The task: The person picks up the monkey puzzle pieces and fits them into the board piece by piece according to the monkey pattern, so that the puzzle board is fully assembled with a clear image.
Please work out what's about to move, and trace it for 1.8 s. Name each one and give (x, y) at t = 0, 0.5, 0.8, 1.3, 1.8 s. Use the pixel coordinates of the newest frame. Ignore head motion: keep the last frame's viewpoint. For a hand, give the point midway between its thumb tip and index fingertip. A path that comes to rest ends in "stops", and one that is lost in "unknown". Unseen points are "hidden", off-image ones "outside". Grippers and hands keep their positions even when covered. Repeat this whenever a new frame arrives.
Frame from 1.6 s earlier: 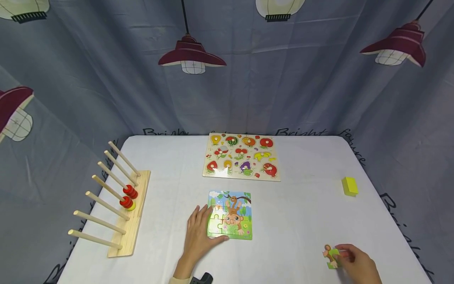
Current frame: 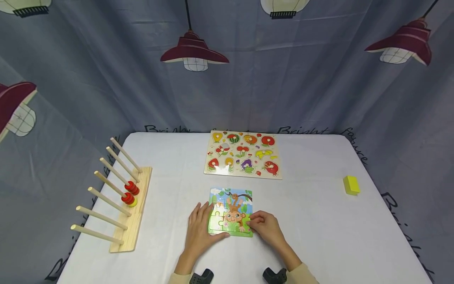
right hand: (253, 222) (252, 223) (252, 223) (250, 225) (248, 230)

